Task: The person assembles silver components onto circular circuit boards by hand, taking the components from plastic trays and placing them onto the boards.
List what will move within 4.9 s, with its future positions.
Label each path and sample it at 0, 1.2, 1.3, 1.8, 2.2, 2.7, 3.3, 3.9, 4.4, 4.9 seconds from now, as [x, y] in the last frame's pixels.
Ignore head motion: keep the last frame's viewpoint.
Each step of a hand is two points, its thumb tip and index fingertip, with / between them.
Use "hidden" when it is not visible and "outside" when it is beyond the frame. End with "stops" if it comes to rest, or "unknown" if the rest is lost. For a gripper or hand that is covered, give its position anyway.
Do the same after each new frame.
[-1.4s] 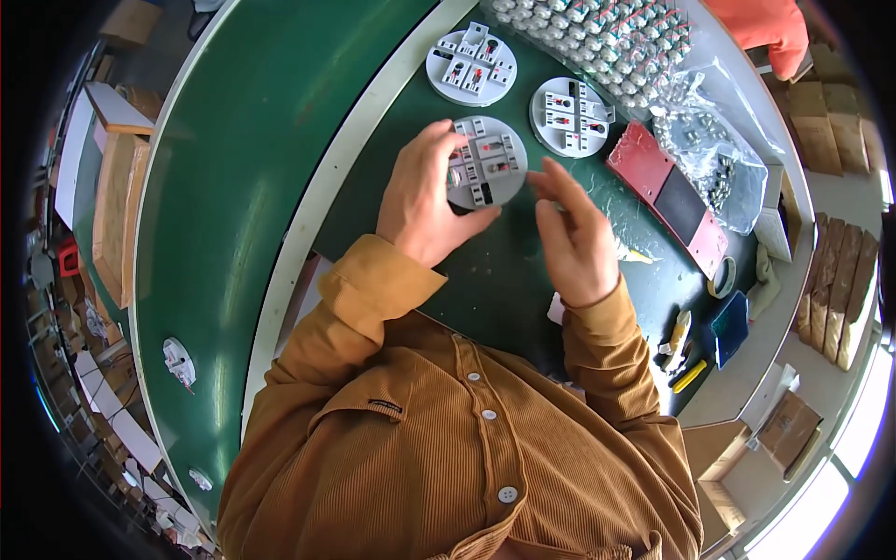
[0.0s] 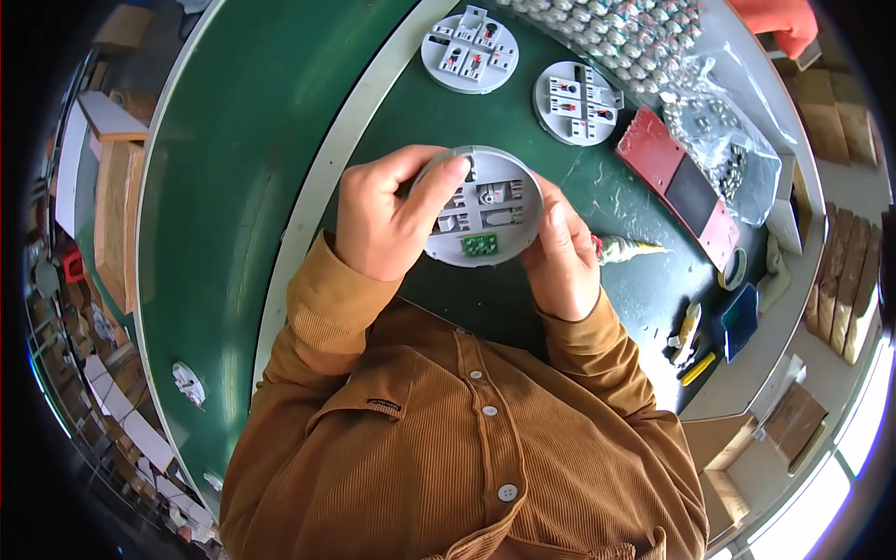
round gray plastic board: [480, 206] [478, 200] [478, 200] [298, 131] [200, 168] stops
round gray plastic board: hidden hidden hidden outside outside outside [510, 243] [467, 217] [479, 212] [479, 203]
small silver motor with wires: hidden hidden hidden hidden hidden hidden hidden hidden [693, 53] [477, 212]
left hand: [465, 184]/[458, 167] [452, 153]/[457, 168] [451, 153]/[457, 167] [285, 155]/[286, 122] [337, 8]/outside outside [486, 221]/[485, 169] [464, 265]/[437, 194] [477, 261]/[452, 182] [463, 250]/[437, 149]
right hand: [562, 198]/[513, 169] [547, 201]/[509, 176] [547, 201]/[509, 176] [536, 218]/[502, 191] [523, 218]/[500, 188] [529, 171]/[532, 122] [580, 231]/[560, 206] [640, 120]/[638, 108] [685, 51]/[697, 52] [489, 232]/[477, 200]

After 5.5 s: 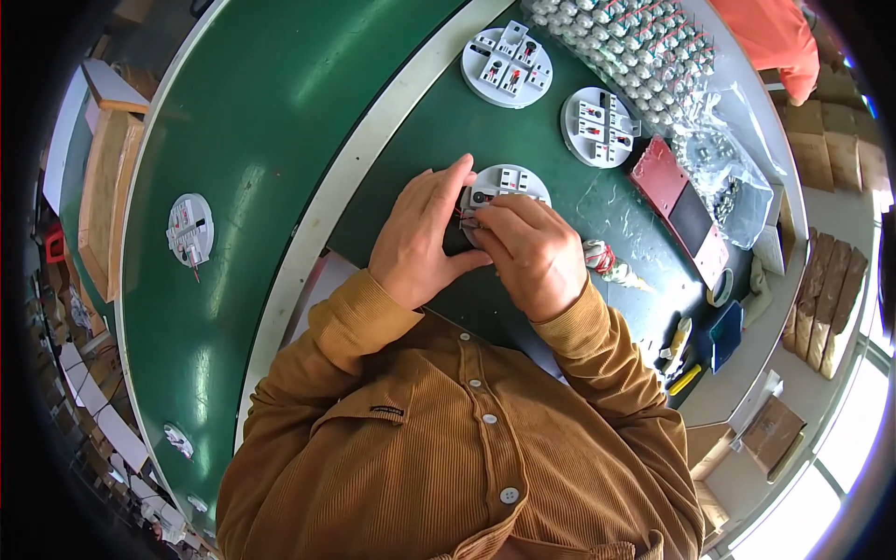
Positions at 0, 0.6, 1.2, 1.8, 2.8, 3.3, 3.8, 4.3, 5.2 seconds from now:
cone-shaped glue bag with yellow tip: [610, 265] [610, 265] [610, 265] hidden [595, 255] [501, 239] [555, 240] [519, 237] [607, 245]
small silver motor with wires: [472, 221] [465, 216] [490, 221] [477, 228] [480, 220] [466, 225] hidden hidden hidden
left hand: [478, 251]/[471, 161] [457, 238]/[467, 210] [469, 235]/[471, 216] [464, 237]/[466, 219] [467, 230]/[470, 212] [463, 243]/[472, 214] [505, 233]/[516, 219] [500, 246]/[516, 210] [496, 241]/[518, 174]
right hand: [486, 238]/[478, 209] [659, 239]/[667, 217] [713, 167]/[716, 152] [538, 240]/[529, 225] [589, 264]/[609, 228] [494, 251]/[479, 219] [552, 254]/[551, 222] [531, 255]/[526, 225] [600, 241]/[623, 209]

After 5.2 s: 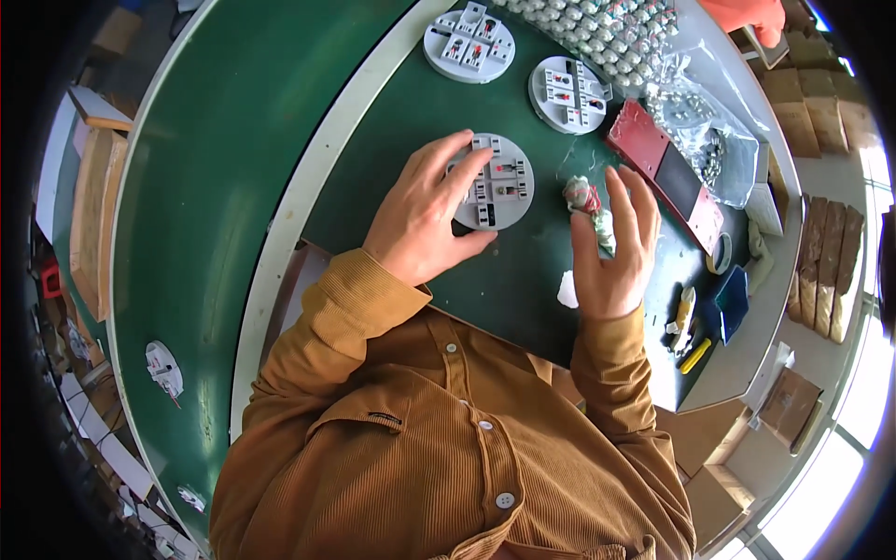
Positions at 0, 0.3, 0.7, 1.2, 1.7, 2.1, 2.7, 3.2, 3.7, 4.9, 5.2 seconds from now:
round gray plastic board: [489, 182] [507, 187] [529, 201] [537, 191] [528, 214] [526, 202] [544, 198] [533, 193] [499, 173] [502, 170] [496, 175]
cone-shaped glue bag with yellow tip: [594, 216] [603, 236] stops
tiny silver metal piece: [501, 190] [521, 192] hidden hidden hidden hidden hidden hidden [514, 165] stops
left hand: [476, 227]/[489, 151] [507, 251]/[507, 147] [520, 249]/[532, 202] [530, 212]/[528, 186] [520, 222]/[512, 214] [518, 216]/[502, 213] [527, 216]/[524, 199] [513, 217]/[513, 178] [463, 113]/[454, 149] [472, 109]/[452, 151] unknown
right hand: [585, 212]/[605, 174] [586, 194]/[561, 132] [581, 182]/[505, 130] [570, 188]/[507, 123] [567, 208]/[509, 142] [568, 194]/[512, 134] [579, 187]/[532, 129] [599, 172]/[534, 129] [560, 168]/[508, 153] stops

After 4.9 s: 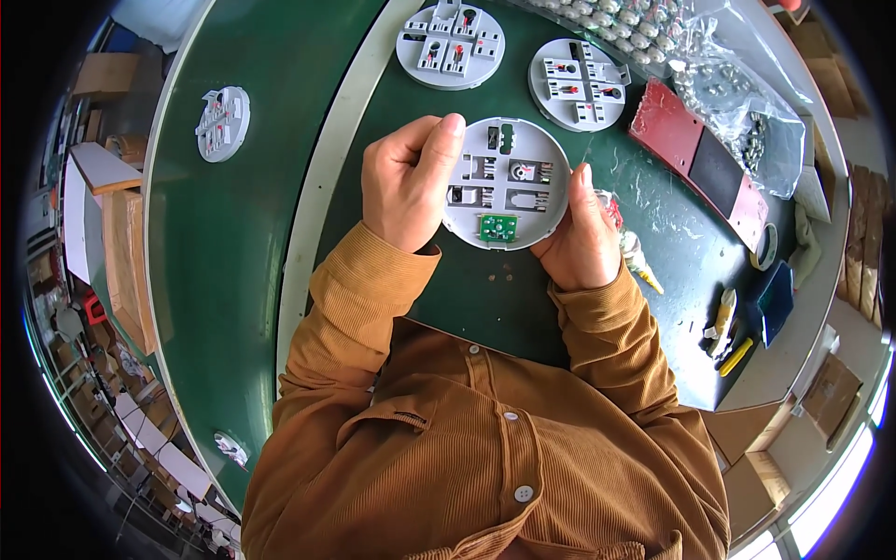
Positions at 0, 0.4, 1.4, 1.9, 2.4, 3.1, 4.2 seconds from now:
round gray plastic board: [505, 183] [504, 184] [559, 217] [552, 263] [482, 272] [212, 225] outside
small silver motor with wires: hidden hidden [514, 241] [508, 286] hidden hidden hidden
right hand: [581, 167]/[519, 155] [581, 167]/[520, 155] [618, 214]/[588, 109] [571, 254]/[549, 137] [519, 285]/[520, 158] [491, 234]/[489, 162] [508, 257]/[489, 239]

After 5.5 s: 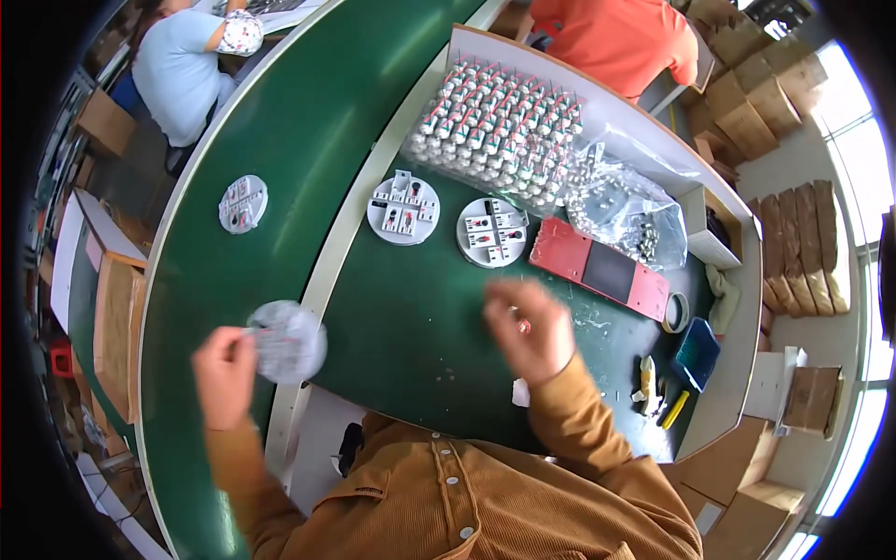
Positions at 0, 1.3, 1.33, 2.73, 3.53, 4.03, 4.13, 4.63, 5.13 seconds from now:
round gray plastic board: [286, 342] [440, 321] [441, 319] [436, 328] [436, 328] [436, 328] [436, 328] [436, 328] [442, 315]
cone-shaped glue bag with yellow tip: [532, 337] [532, 337] [532, 337] [532, 337] [532, 337] [423, 353] [424, 356] [512, 317] [460, 337]
small silver motor with wires: hidden hidden hidden [412, 362] [417, 348] [406, 349] [407, 351] [413, 334] hidden
tiny silver metal piece: hidden hidden hidden [484, 361] [442, 338] [442, 338] [442, 338] [442, 338] hidden
left hand: [249, 346]/[249, 341] [425, 361]/[409, 287] [425, 361]/[409, 287] [416, 370]/[410, 359] [414, 357]/[410, 346] [412, 352]/[406, 341] [408, 357]/[407, 343] [411, 338]/[409, 318] [442, 343]/[446, 318]
right hand: [492, 303]/[490, 283] [427, 358]/[407, 327] [426, 359]/[406, 327] [501, 366]/[491, 354] [513, 347]/[512, 318] [444, 366]/[425, 341] [440, 369]/[422, 346] [505, 334]/[500, 303] [471, 348]/[457, 323]

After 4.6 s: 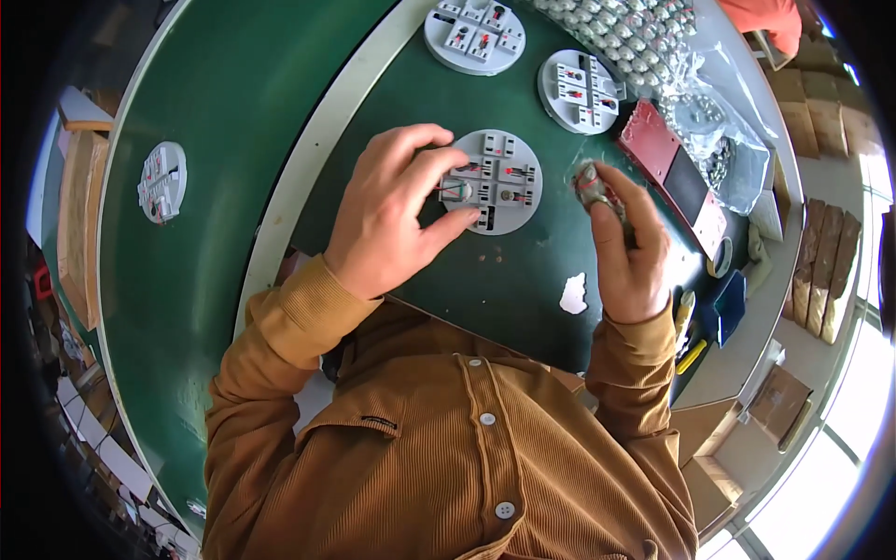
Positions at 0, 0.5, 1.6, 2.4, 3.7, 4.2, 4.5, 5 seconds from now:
round gray plastic board: [490, 182] [496, 174] [547, 196] [543, 195] [484, 187] [489, 188] [492, 189] [491, 181]
cone-shaped glue bag with yellow tip: [599, 196] [518, 207] [620, 234] stops
small silver motor with wires: [459, 190] hidden [508, 207] hidden hidden hidden hidden hidden
tiny silver metal piece: [507, 196] hidden [550, 212] hidden [490, 164] [494, 167] [498, 166] [499, 158]
left hand: [453, 197]/[462, 166] [489, 212]/[507, 178] [545, 268]/[552, 148] [521, 212]/[530, 199] [414, 146]/[459, 148] [414, 149]/[461, 151] [418, 148]/[460, 151] [420, 130]/[466, 159]
right hand: [585, 215]/[591, 174] [530, 225]/[520, 187] [626, 188]/[555, 117] [592, 191]/[529, 118] [559, 160]/[495, 131] unknown

